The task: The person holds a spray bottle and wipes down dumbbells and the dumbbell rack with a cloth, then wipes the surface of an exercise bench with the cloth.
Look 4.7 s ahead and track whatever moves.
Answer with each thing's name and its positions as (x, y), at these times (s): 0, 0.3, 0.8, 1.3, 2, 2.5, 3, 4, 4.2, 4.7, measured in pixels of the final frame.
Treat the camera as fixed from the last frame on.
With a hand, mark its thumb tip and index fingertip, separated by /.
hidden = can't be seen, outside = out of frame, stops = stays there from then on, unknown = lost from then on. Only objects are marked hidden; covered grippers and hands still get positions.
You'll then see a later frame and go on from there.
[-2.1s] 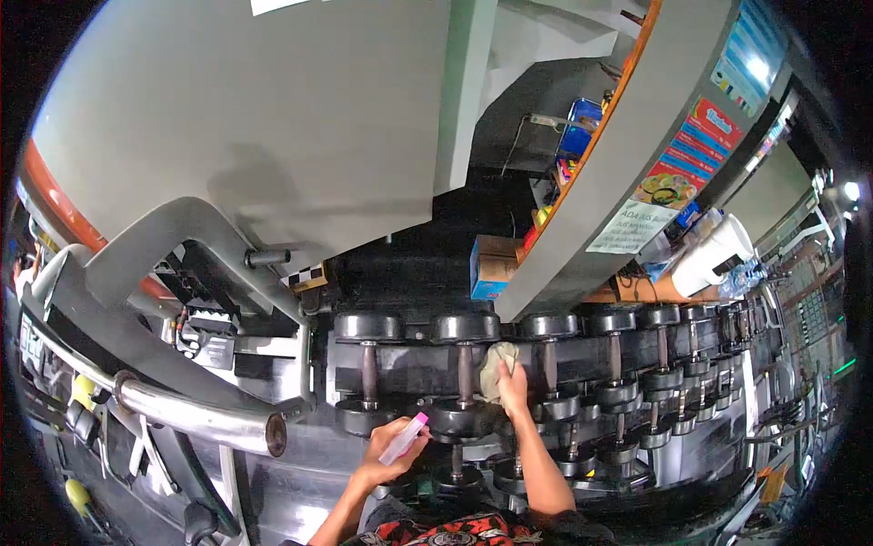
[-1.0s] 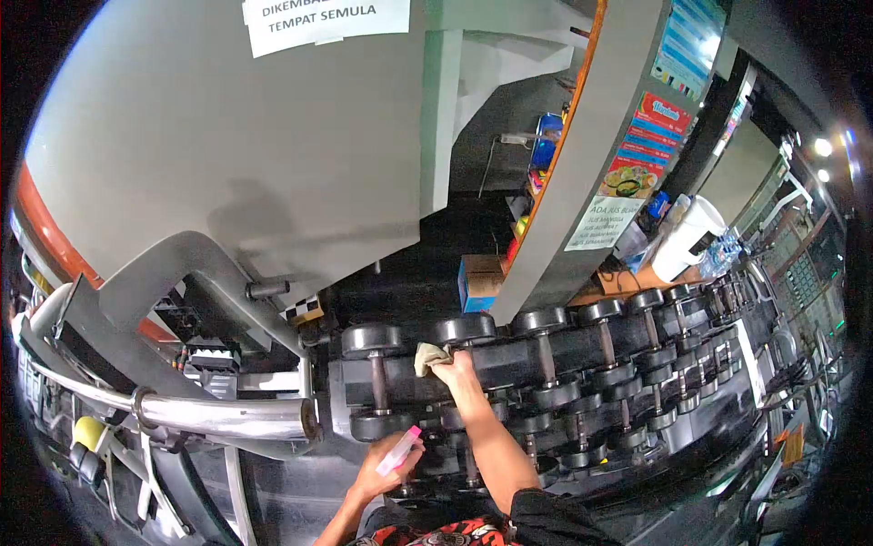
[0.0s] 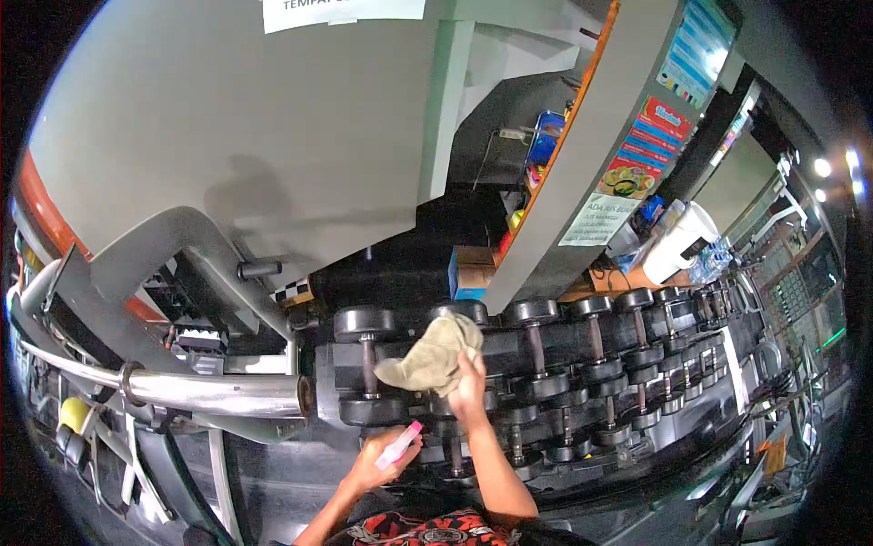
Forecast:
small spray bottle with pink nozzle: (400, 445) (402, 444) (399, 444) (408, 444) (429, 453) (416, 464) (413, 466) (410, 487) (418, 477) (435, 447)
beige cleaning cloth: (435, 355) (466, 341) (477, 358) (465, 370) (471, 341) (417, 360) (452, 382) (429, 393) (443, 379) (546, 429)
left hand: (418, 448)/(417, 440) (419, 448)/(419, 442) (417, 448)/(416, 442) (423, 447)/(422, 441) (432, 463)/(436, 451) (427, 470)/(430, 458) (427, 471)/(427, 461) (429, 495)/(427, 487) (433, 484)/(431, 475) (449, 451)/(443, 447)
right hand: (464, 350)/(465, 336) (470, 358)/(464, 339) (486, 357)/(479, 348) (473, 368)/(466, 359) (484, 357)/(475, 340) (434, 370)/(422, 365) (475, 391)/(458, 379) (433, 397)/(423, 392) (462, 389)/(451, 379) (578, 423)/(572, 406)

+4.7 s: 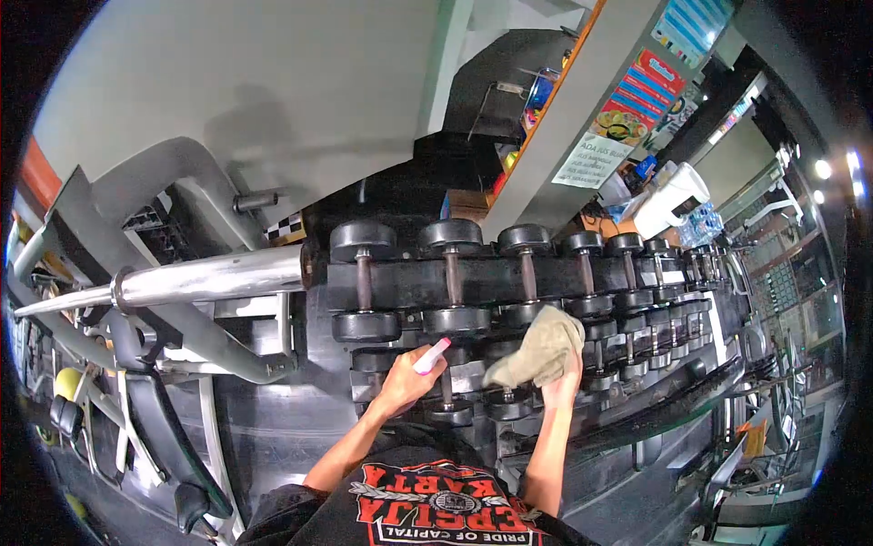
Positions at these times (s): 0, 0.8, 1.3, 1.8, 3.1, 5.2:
small spray bottle with pink nozzle: (430, 359) (425, 358) (400, 374) (403, 372) (413, 382) (381, 392)
beige cleaning cloth: (540, 348) (469, 316) (489, 315) (464, 319) (478, 337) (434, 349)
left hand: (443, 362)/(438, 360) (438, 364)/(435, 358) (415, 380)/(413, 376) (422, 378)/(420, 372) (431, 391)/(429, 385) (402, 396)/(399, 389)
right hand: (572, 342)/(566, 326) (473, 339)/(467, 312) (492, 317)/(497, 307) (439, 336)/(429, 316) (488, 328)/(485, 317) (459, 344)/(456, 339)

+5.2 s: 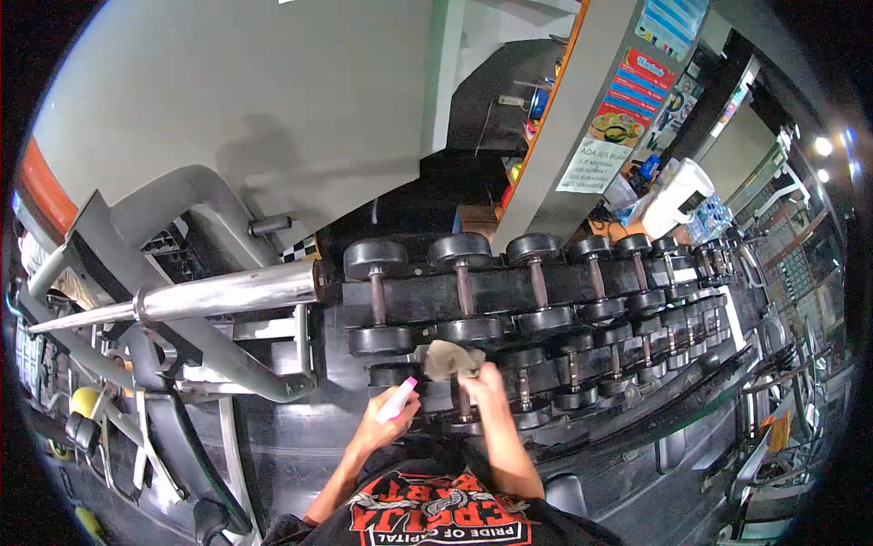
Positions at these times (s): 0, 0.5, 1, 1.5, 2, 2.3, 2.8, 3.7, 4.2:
small spray bottle with pink nozzle: (396, 401) (407, 409) (406, 417) (436, 411) (451, 400) (455, 397) (435, 409) (445, 435) (446, 442)
beige cleaning cloth: (449, 360) (481, 318) (505, 340) (497, 405) (525, 428) (523, 413) (458, 365) (487, 369) (446, 369)
left hand: (416, 404)/(414, 398) (426, 414)/(424, 408) (425, 421)/(422, 415) (450, 415)/(446, 412) (460, 398)/(455, 400) (464, 396)/(459, 398) (447, 409)/(444, 409) (458, 433)/(456, 430) (458, 439)/(455, 435)
right hand: (473, 355)/(470, 349) (479, 348)/(474, 323) (505, 357)/(504, 336) (501, 419)/(506, 407) (533, 432)/(539, 421) (528, 413)/(533, 404) (442, 385)/(431, 374) (487, 368)/(485, 360) (436, 386)/(427, 377)

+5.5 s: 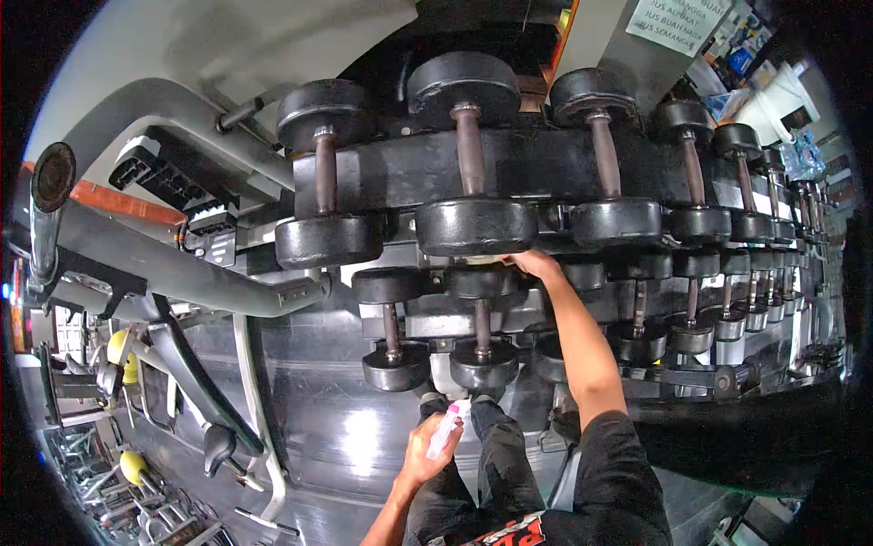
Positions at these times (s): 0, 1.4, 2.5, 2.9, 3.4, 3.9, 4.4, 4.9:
small spray bottle with pink nozzle: (443, 430) (435, 429) (438, 432) (447, 425) (470, 392) (469, 376) (466, 396) (453, 418)
beige cleaning cloth: (484, 259) (502, 307) (527, 305) (458, 310) (572, 354) (596, 370) (476, 317) (474, 327)
left hand: (457, 431)/(456, 423) (450, 431)/(449, 423) (457, 432)/(454, 425) (467, 426)/(463, 421) (480, 394)/(475, 394) (480, 374)/(474, 376) (479, 398)/(476, 396) (469, 414)/(465, 411)
right hand: (500, 251)/(495, 244) (515, 287)/(512, 292) (533, 301)/(528, 290) (448, 325)/(454, 303) (581, 368)/(579, 347) (613, 373)/(615, 353) (482, 341)/(471, 321) (479, 335)/(473, 323)

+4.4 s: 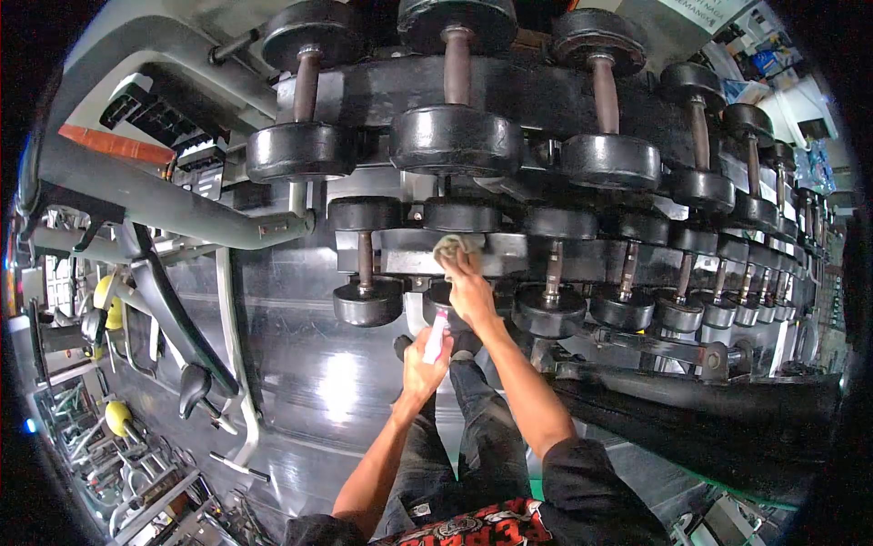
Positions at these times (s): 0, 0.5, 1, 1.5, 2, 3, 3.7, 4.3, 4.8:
small spray bottle with pink nozzle: (435, 336) (419, 358) (412, 364) (408, 368) (412, 377) (414, 384) (398, 427) (381, 428) (380, 429)
beige cleaning cloth: (454, 254) (450, 262) (447, 289) (509, 282) (449, 282) (524, 393) (460, 314) (496, 315) (418, 289)
left hand: (449, 339)/(445, 336) (436, 356)/(433, 352) (429, 363)/(424, 357) (425, 368)/(421, 364) (431, 377)/(426, 373) (422, 389)/(422, 386) (409, 432)/(408, 426) (393, 432)/(392, 427) (393, 432)/(392, 427)
right hand: (458, 280)/(448, 257) (454, 271)/(449, 258) (455, 304)/(436, 295) (473, 295)/(474, 292) (416, 299)/(414, 293) (531, 404)/(542, 387) (452, 346)/(439, 332) (502, 313)/(500, 300) (419, 300)/(418, 285)

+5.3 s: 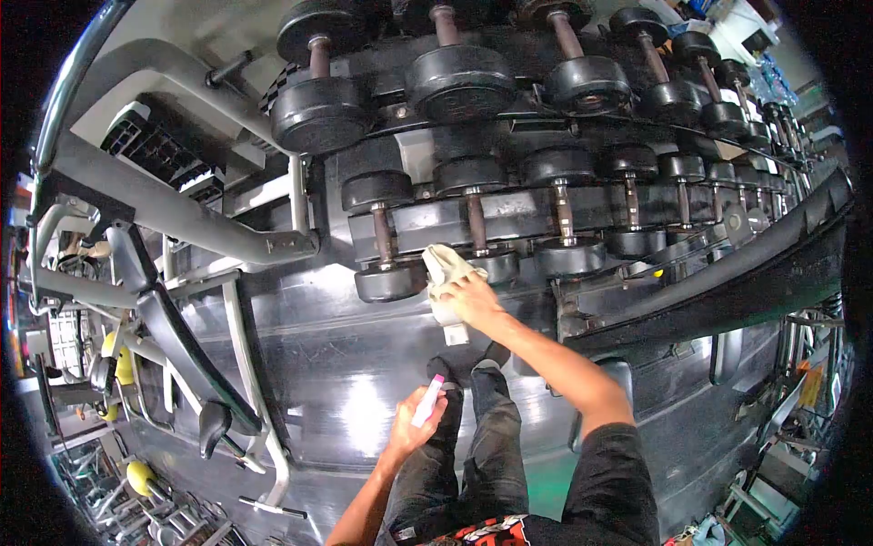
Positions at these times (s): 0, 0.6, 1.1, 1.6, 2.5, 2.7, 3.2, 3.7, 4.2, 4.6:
small spray bottle with pink nozzle: (428, 401) (423, 392) (417, 392) (429, 387) (429, 406) (432, 411) (427, 422) (424, 432) (422, 434) (413, 402)
beige cleaning cloth: (447, 280) (520, 248) (509, 259) (430, 255) (506, 290) (474, 316) (478, 297) (466, 294) (490, 302) (520, 344)
left hand: (443, 400)/(440, 395) (441, 392)/(438, 387) (438, 391)/(433, 385) (448, 385)/(445, 380) (446, 407)/(442, 399) (451, 411)/(446, 403) (443, 422)/(440, 415) (440, 431)/(437, 424) (436, 436)/(432, 428) (426, 404)/(425, 401)
right hand: (457, 303)/(450, 297) (520, 268)/(521, 253) (500, 284)/(494, 269) (437, 295)/(437, 280) (512, 287)/(507, 279) (501, 313)/(495, 304) (495, 292)/(487, 283) (479, 283)/(471, 279) (513, 302)/(505, 291) (552, 350)/(540, 333)

